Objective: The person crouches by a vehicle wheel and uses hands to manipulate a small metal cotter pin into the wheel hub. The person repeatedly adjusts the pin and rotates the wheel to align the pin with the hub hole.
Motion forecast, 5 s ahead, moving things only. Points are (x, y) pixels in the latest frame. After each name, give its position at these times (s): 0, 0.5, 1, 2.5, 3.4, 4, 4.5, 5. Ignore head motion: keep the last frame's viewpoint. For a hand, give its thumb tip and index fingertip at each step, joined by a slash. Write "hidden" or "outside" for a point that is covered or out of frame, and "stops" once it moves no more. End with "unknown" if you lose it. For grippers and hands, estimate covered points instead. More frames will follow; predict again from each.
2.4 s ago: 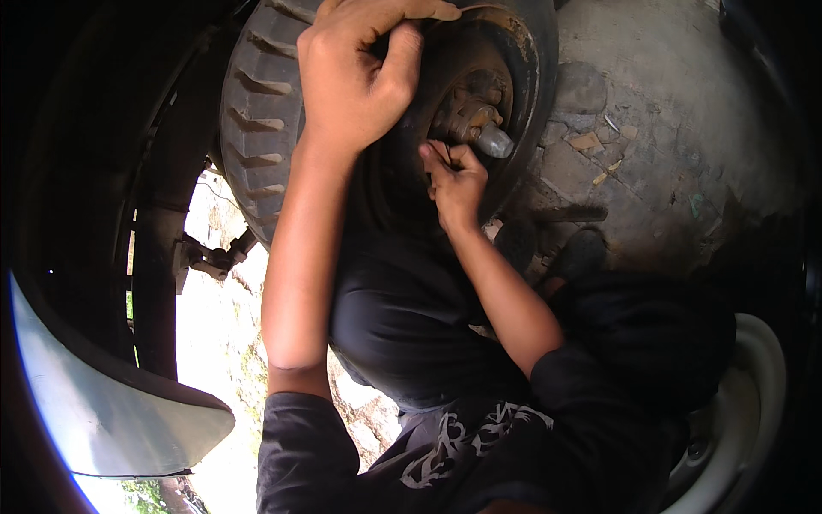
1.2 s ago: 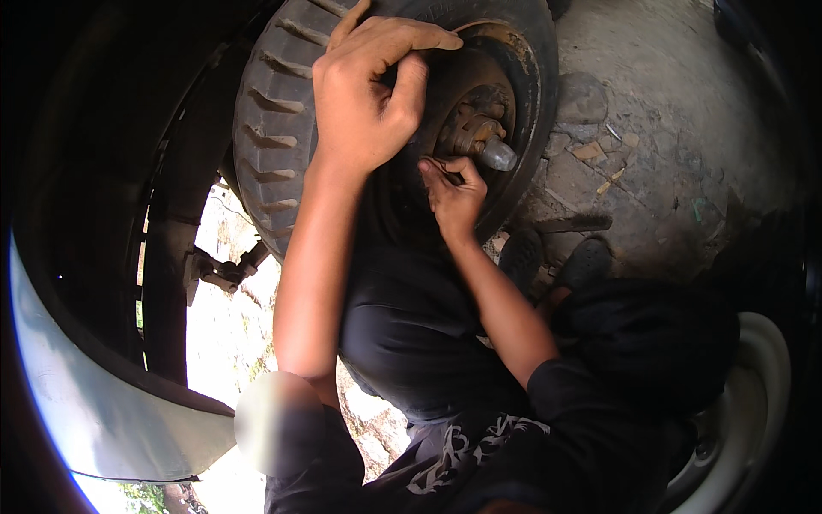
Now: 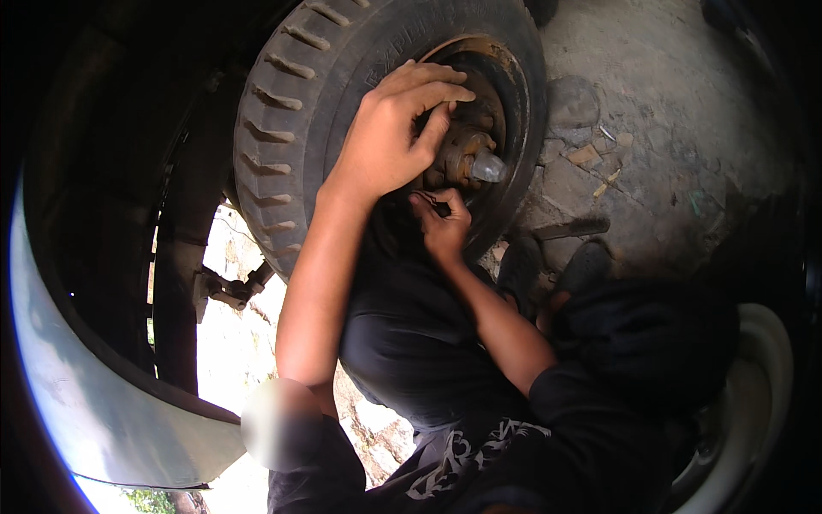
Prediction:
small piece of brown sandpaper: (425, 197) (424, 176) (427, 147) (473, 147) hidden hidden hidden hidden
left hand: (438, 105)/(466, 90) (439, 103)/(467, 90) (428, 83)/(452, 67) (386, 79)/(429, 56) (363, 76)/(396, 57) (373, 68)/(403, 48) (369, 64)/(397, 41) (395, 68)/(404, 44)
right hand: (412, 193)/(422, 196) (405, 173)/(416, 182) (412, 146)/(424, 158) (471, 150)/(478, 138) (411, 111)/(457, 72) (428, 80)/(474, 61) (426, 83)/(470, 67) (416, 131)/(434, 84)

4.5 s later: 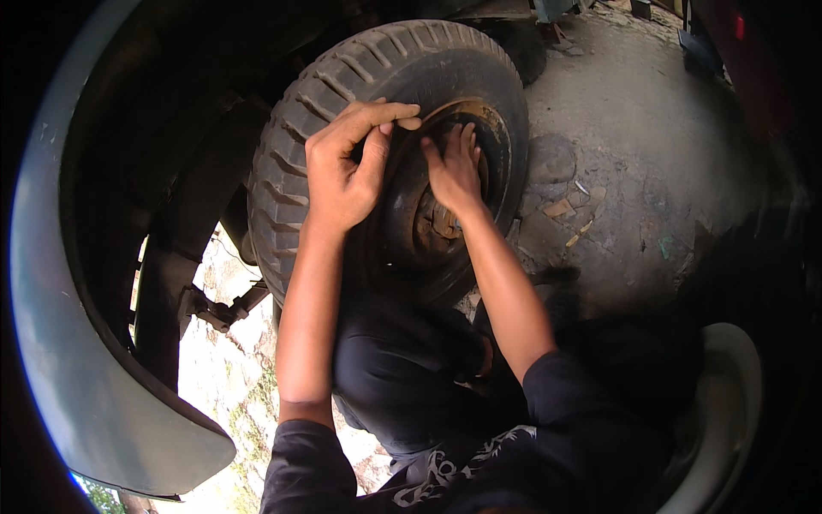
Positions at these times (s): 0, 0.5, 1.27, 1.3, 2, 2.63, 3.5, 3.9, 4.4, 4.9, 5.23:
small piece of brown sandpaper: hidden hidden hidden hidden (477, 184) (494, 187) (469, 192) (492, 118) (470, 129) (447, 140) (432, 148)
left hand: (386, 122)/(411, 105) (407, 129)/(416, 108) (406, 132)/(382, 70) (403, 131)/(364, 59) (457, 178)/(470, 152) (468, 190)/(485, 168) (454, 181)/(473, 169) (418, 132)/(424, 118) (386, 112)/(388, 103) (346, 102)/(347, 94) (360, 105)/(356, 101)
right hand: (423, 139)/(461, 126) (410, 182)/(430, 140) (403, 196)/(415, 163) (390, 214)/(395, 180) (496, 177)/(494, 160) (513, 176)/(493, 154) (474, 189)/(460, 165) (491, 140)/(496, 118) (424, 157)/(449, 128) (424, 162)/(426, 136) (418, 169)/(441, 136)

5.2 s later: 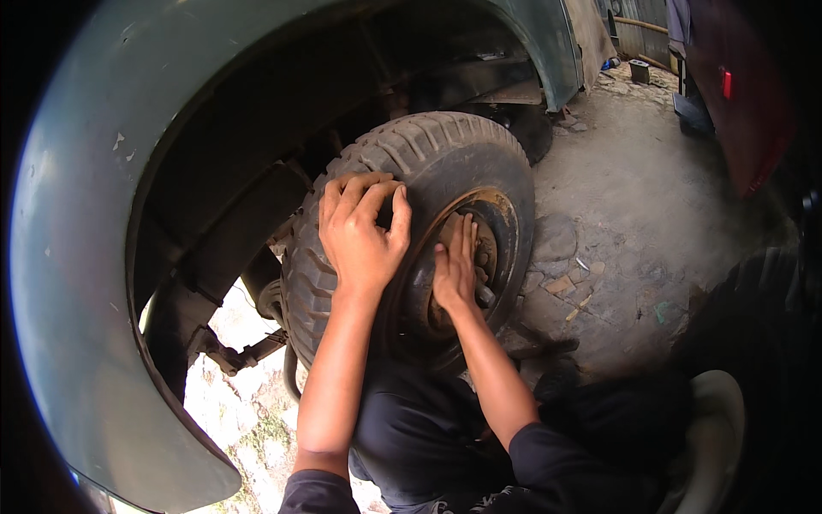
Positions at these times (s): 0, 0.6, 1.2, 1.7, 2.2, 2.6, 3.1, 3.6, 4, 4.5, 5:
small piece of brown sandpaper: (450, 231) (441, 239) (441, 242) (446, 236) hidden hidden hidden (414, 288) (417, 282) (418, 301) (419, 335)
left hand: (399, 194)/(395, 190) (415, 205)/(411, 196) (417, 201)/(410, 196) (412, 203)/(406, 199) (418, 203)/(411, 198) (416, 199)/(411, 196) (418, 201)/(413, 197) (414, 205)/(408, 202) (417, 201)/(412, 198) (422, 198)/(417, 196) (421, 195)/(414, 195)
right hand: (436, 251)/(458, 221) (432, 263)/(450, 227) (431, 257)/(459, 225) (426, 250)/(455, 225) (436, 237)/(463, 216) (410, 280)/(436, 243) (400, 314)/(420, 276) (400, 320)/(417, 278) (402, 311)/(428, 272) (402, 329)/(428, 290) (409, 350)/(424, 312)

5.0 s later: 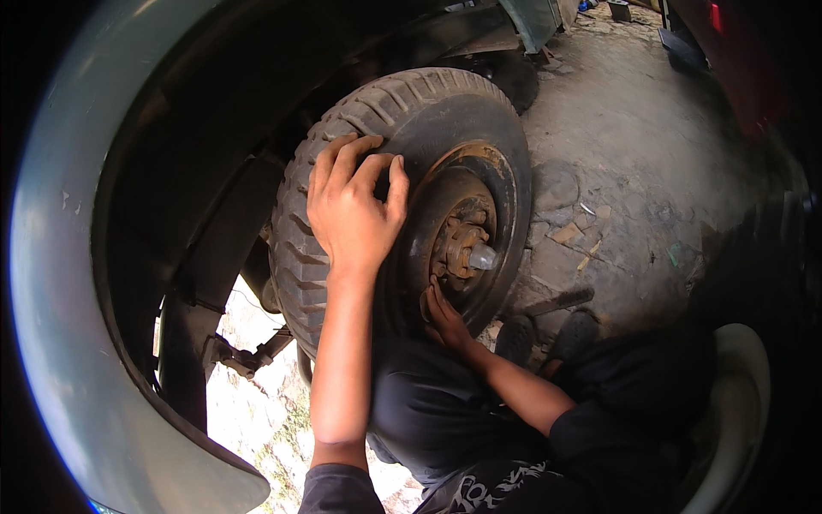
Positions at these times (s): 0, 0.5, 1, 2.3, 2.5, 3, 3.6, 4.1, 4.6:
small piece of brown sandpaper: (426, 305) (425, 291) (434, 295) (486, 294) (481, 294) (485, 290) (474, 317) (483, 300) (505, 254)
left hand: (397, 161)/(389, 162) (392, 160)/(384, 161) (393, 158)/(381, 160) (397, 158)/(381, 157) (397, 159)/(378, 157) (398, 159)/(381, 156) (401, 158)/(381, 155) (400, 157)/(382, 146) (401, 168)/(381, 159)
right hand: (419, 321)/(428, 280) (416, 319)/(427, 276) (435, 332)/(435, 300) (481, 302)/(485, 295) (476, 301)/(485, 294) (478, 299)/(490, 293) (470, 309)/(477, 312) (476, 297)/(480, 301) (493, 260)/(511, 265)

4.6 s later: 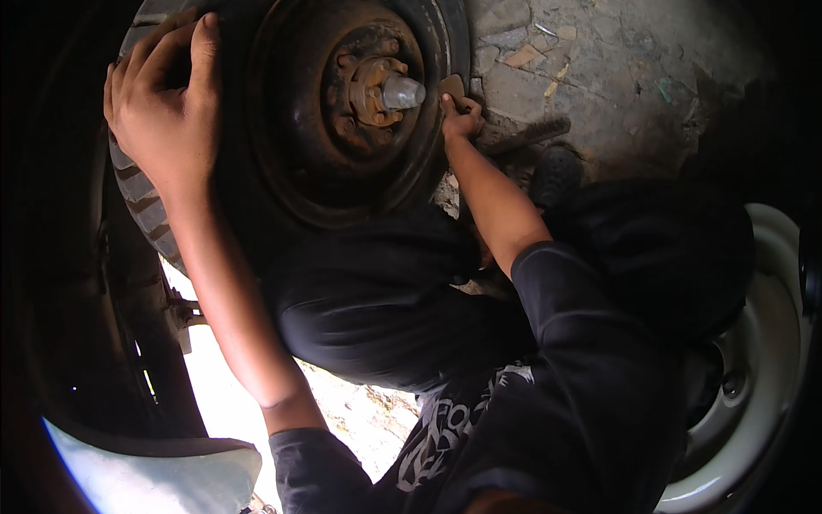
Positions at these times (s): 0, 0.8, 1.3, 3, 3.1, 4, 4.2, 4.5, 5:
small piece of brown sandpaper: (452, 90) (449, 29) outside outside outside (463, 59) (484, 53) outside outside
left hand: (215, 23)/(195, 28) (381, 45)/(377, 9) (391, 30)/outside (377, 29)/outside (377, 29)/outside (383, 35)/(384, 16) (382, 38)/(384, 19) (385, 38)/(388, 12) (384, 40)/(379, 12)
right hand: (439, 99)/(463, 102) (442, 31)/(466, 15) (421, 0)/outside outside outside (474, 60)/(476, 61) (474, 59)/(475, 59) outside outside

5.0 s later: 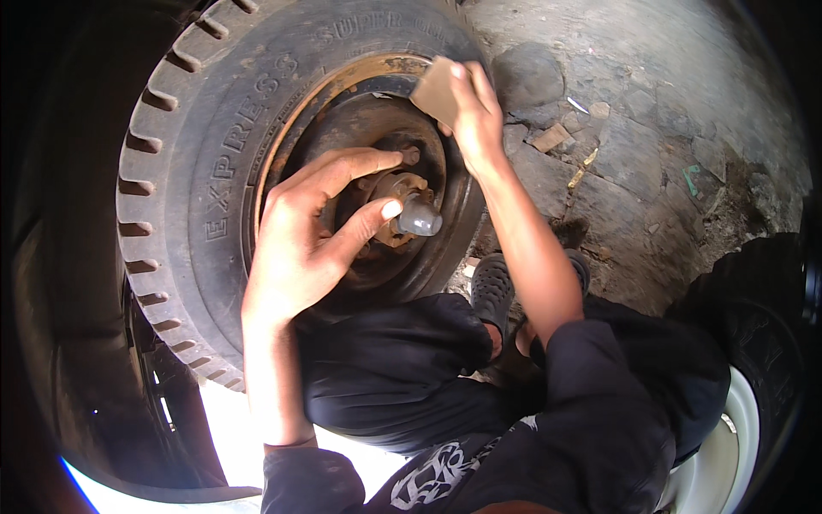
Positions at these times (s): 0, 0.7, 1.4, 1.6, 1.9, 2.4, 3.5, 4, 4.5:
small piece of brown sandpaper: (439, 91) (402, 158) (462, 90) (380, 48) hidden hidden hidden (307, 148) (291, 175)
left hand: (392, 207)/(389, 160) (389, 167)/(375, 148) (171, 200)/(153, 189) (142, 214)/(116, 208) (155, 204)/(123, 191) (159, 211)/(122, 190) (163, 212)/(128, 195) (168, 205)/(138, 191) (161, 204)/(129, 183)
right hand: (450, 70)/(436, 77) (412, 146)/(442, 122) (454, 77)/(447, 73) (429, 21)/(398, 35) (384, 11)/(389, 23) (395, 27)/(384, 37) (428, 30)/(407, 50) (318, 148)/(299, 114) (283, 244)/(287, 163)

